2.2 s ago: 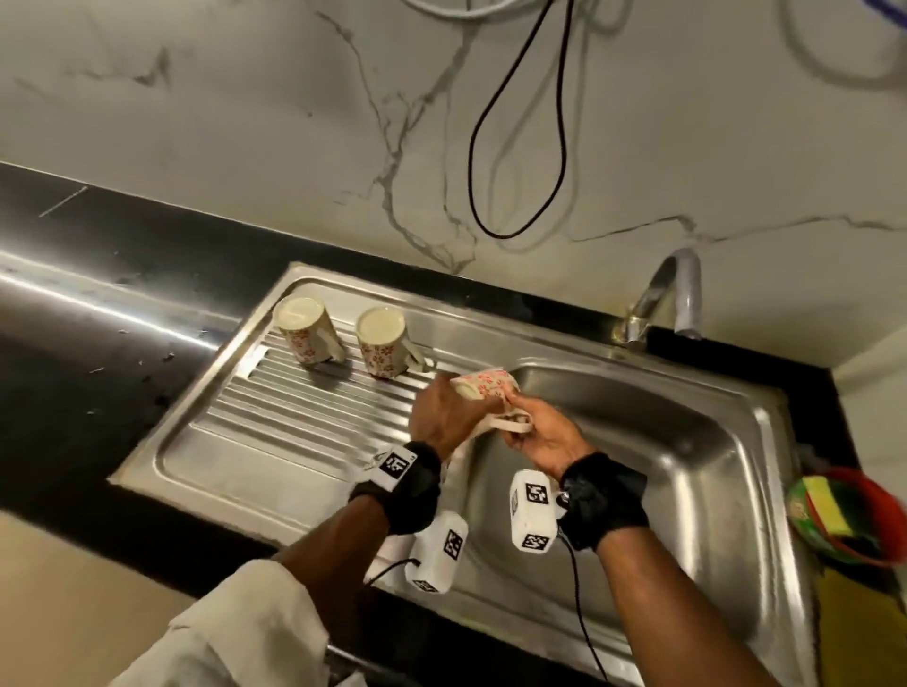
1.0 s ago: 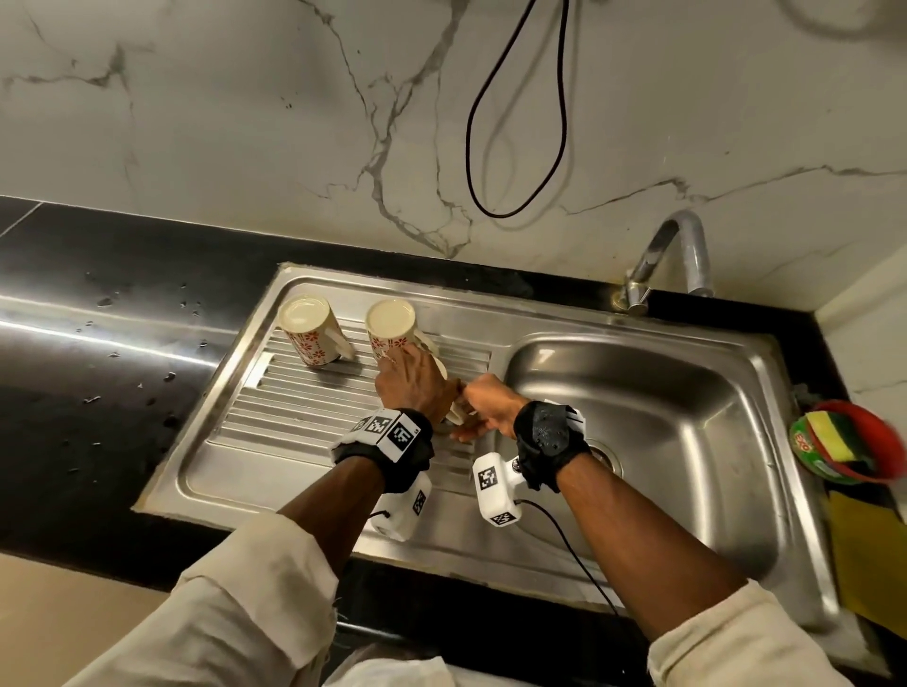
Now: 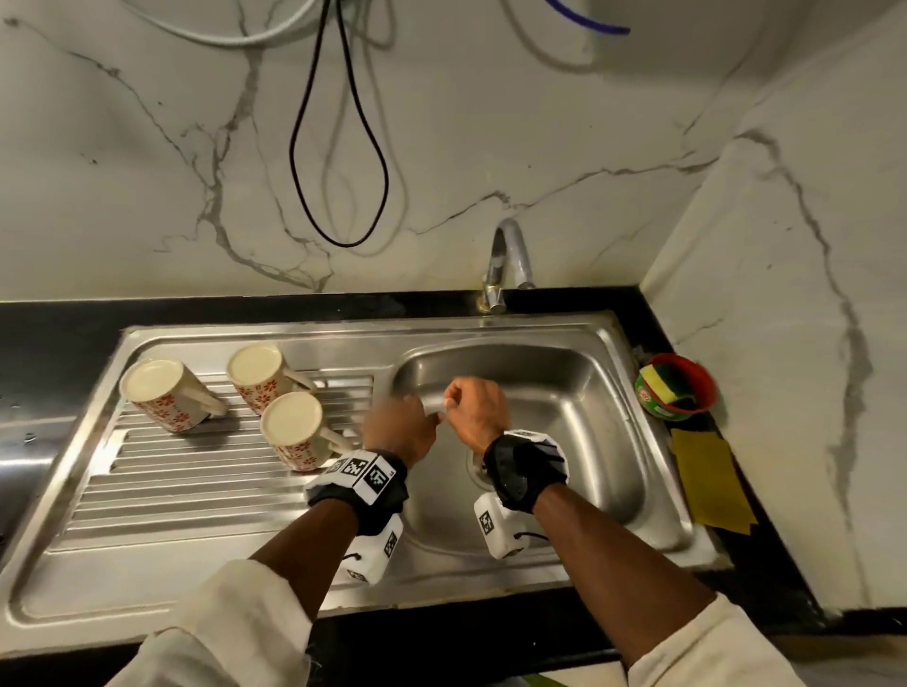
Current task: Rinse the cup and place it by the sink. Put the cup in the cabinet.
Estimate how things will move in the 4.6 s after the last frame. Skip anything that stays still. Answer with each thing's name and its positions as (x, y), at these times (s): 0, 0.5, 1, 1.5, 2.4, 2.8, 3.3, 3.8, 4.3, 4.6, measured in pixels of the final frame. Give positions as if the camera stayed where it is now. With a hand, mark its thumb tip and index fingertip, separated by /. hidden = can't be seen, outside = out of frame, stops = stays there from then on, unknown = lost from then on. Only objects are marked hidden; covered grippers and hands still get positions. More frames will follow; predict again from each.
left hand: (439, 408)/(411, 414) (452, 417)/(422, 420) (292, 412)/(274, 435) outside outside outside unknown
right hand: (447, 403)/(445, 407) (457, 406)/(460, 415) (293, 400)/(295, 405) outside unknown

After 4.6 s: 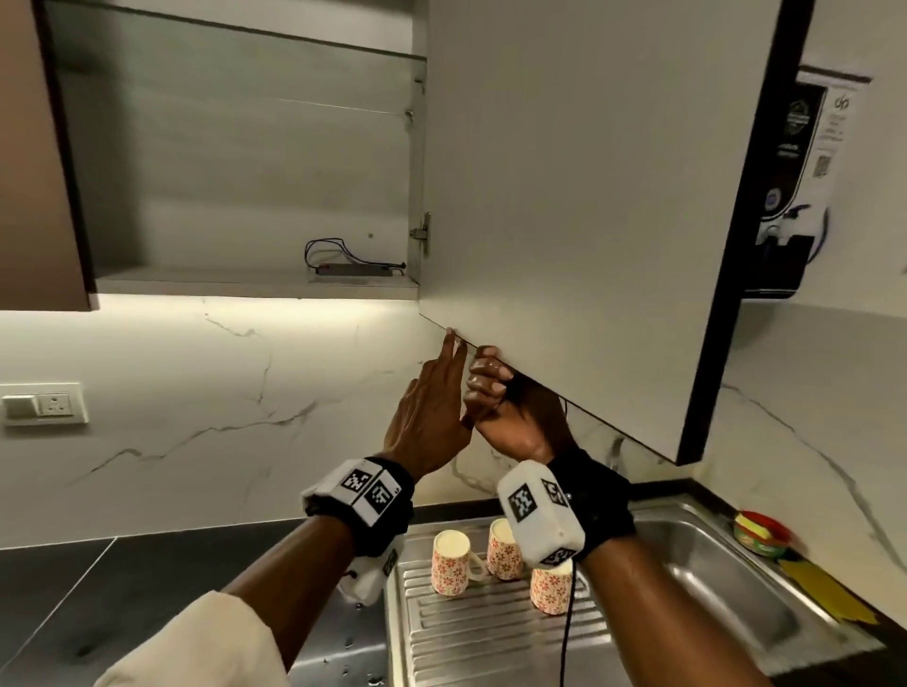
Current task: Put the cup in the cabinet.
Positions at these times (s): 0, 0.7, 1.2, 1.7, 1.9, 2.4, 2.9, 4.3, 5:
white mug with red flowers: (451, 562) (451, 562) (455, 561) (451, 554) (437, 525) (341, 329) (309, 249) (323, 248) (323, 248)
brown cabinet door with QR-code sheet: (595, 198) (515, 191) stops
left hand: (474, 411)/(460, 337) (455, 525)/(440, 500) (443, 572)/(434, 552) (441, 580)/(430, 544) (425, 560)/(406, 529) (333, 385)/(314, 362) (281, 276)/(266, 271) (403, 407)/(395, 398) (489, 576)/(475, 560)
right hand: (485, 360)/(484, 358) (461, 512)/(475, 528) (439, 574)/(466, 553) (432, 553)/(458, 558) (419, 526)/(445, 525) (325, 327)/(359, 320) (285, 226)/(323, 243) (407, 375)/(411, 389) (526, 581)/(560, 558)

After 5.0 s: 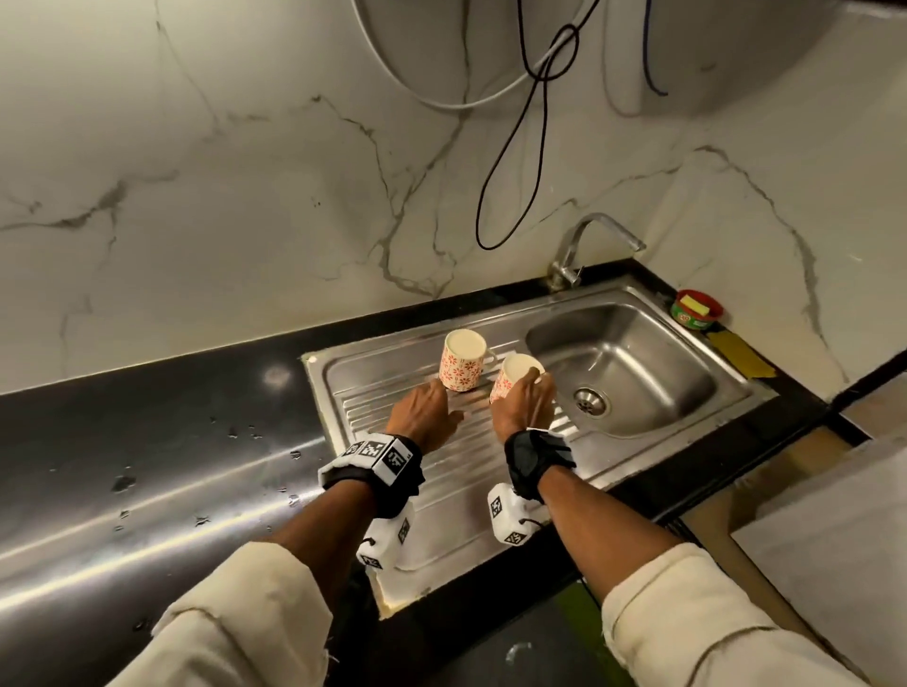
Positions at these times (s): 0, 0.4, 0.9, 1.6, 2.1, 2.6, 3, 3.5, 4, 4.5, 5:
white mug with red flowers: (516, 378) (515, 389) (505, 397) (313, 313) outside outside outside outside hidden hidden hidden
left hand: (462, 410)/(441, 392) (485, 418)/(461, 397) (486, 435)/(456, 418) (285, 361)/(202, 303) outside unknown
right hand: (500, 403)/(536, 373) (518, 405)/(540, 384) (498, 407)/(513, 411) (303, 312)/(330, 324) unknown

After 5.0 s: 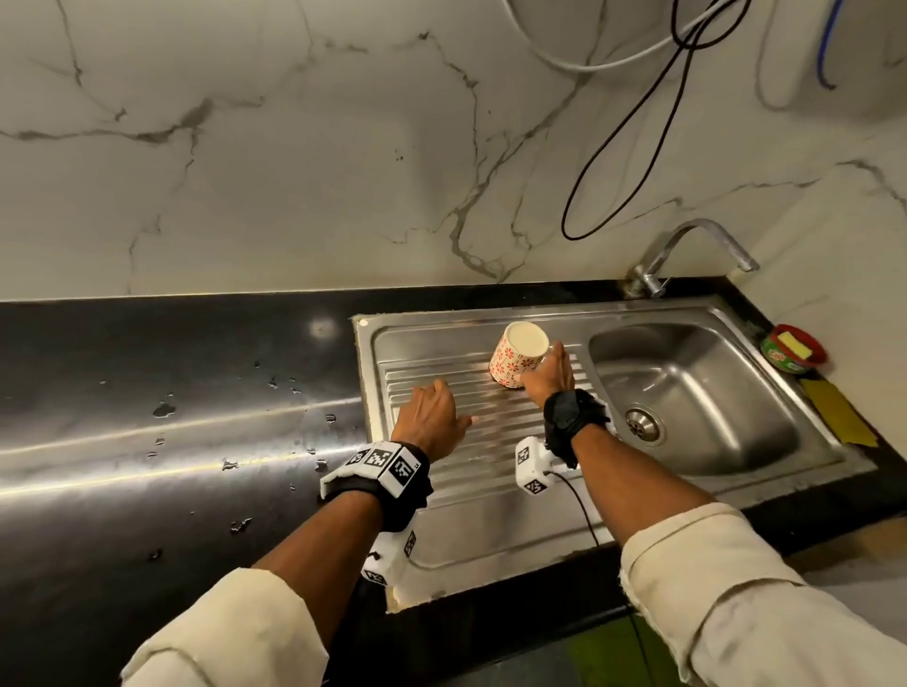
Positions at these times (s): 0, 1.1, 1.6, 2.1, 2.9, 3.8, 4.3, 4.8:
white mug with red flowers: (519, 354) (436, 331) hidden hidden outside outside stops
left hand: (476, 414)/(445, 389) (387, 389)/(364, 353) outside unknown
right hand: (525, 375)/(559, 345) (425, 329)/(439, 349) unknown

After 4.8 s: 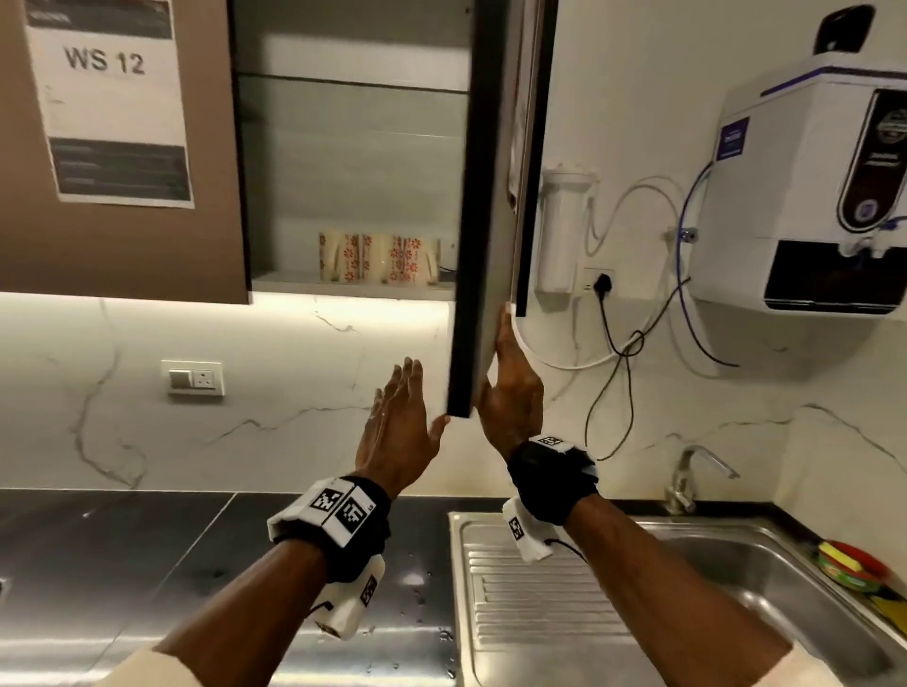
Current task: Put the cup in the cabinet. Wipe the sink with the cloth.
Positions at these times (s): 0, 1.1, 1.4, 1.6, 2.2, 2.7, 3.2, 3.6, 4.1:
brown cabinet door with QR-code sheet: (496, 191) (384, 162) (393, 168) (393, 173) (423, 267) hidden hidden hidden hidden
left hand: (447, 413)/(413, 365) (364, 326)/(355, 292) (364, 317)/(360, 290) (369, 319)/(362, 287) (512, 442)/(511, 428) (643, 521)/(645, 518) (762, 584)/(745, 593) (851, 608)/(822, 611) (875, 616)/(851, 625)
right hand: (467, 353)/(503, 315) (367, 310)/(373, 284) (369, 312)/(375, 284) (372, 319)/(375, 283) (544, 434)/(550, 442) (663, 513)/(672, 532) (772, 592)/(778, 589) (865, 605)/(881, 610) (905, 614)/outside

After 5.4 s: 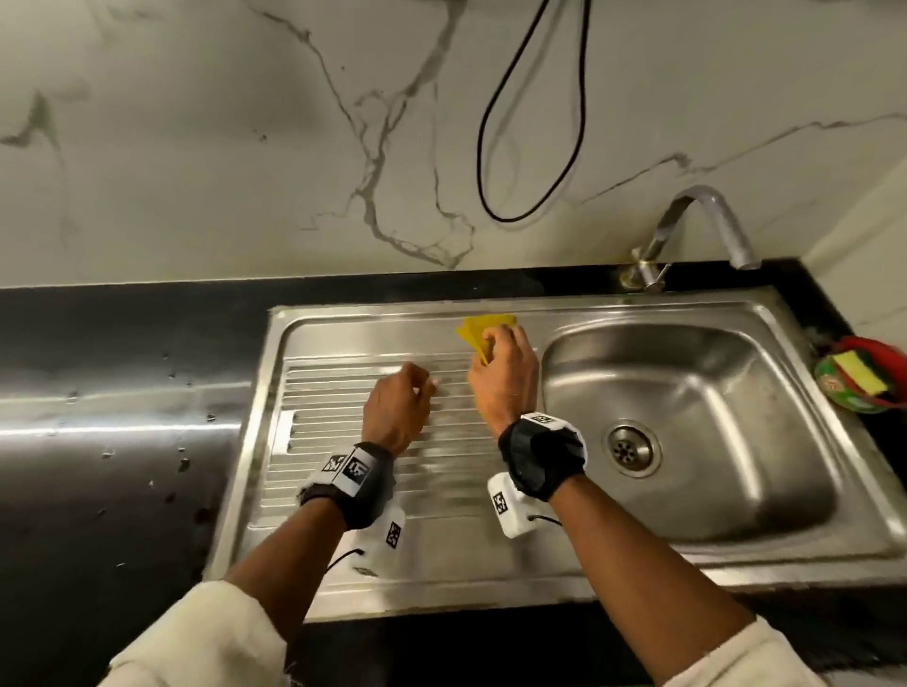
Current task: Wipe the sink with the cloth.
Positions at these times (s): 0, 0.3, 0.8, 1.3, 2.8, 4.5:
yellow cloth: (485, 334) (445, 397) (488, 375) (497, 374) (339, 381) (473, 421)
left hand: (436, 379)/(426, 379) (405, 442)/(385, 372) (378, 460)/(371, 379) (351, 411)/(349, 385) (290, 388)/(290, 398) (362, 433)/(352, 414)
right hand: (472, 360)/(479, 346) (430, 405)/(452, 374) (472, 381)/(501, 362) (469, 380)/(504, 353) (339, 408)/(342, 368) (465, 435)/(476, 403)

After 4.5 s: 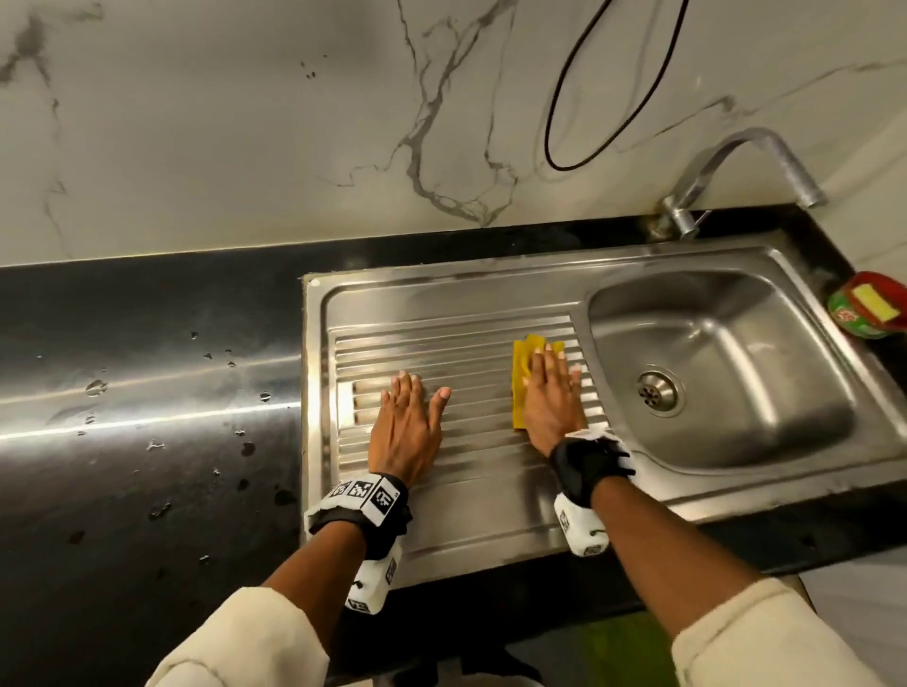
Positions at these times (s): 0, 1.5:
yellow cloth: (531, 377) (408, 433)
left hand: (442, 396)/(415, 380) (417, 443)/(382, 415)
right hand: (527, 391)/(531, 359) (389, 503)/(402, 433)

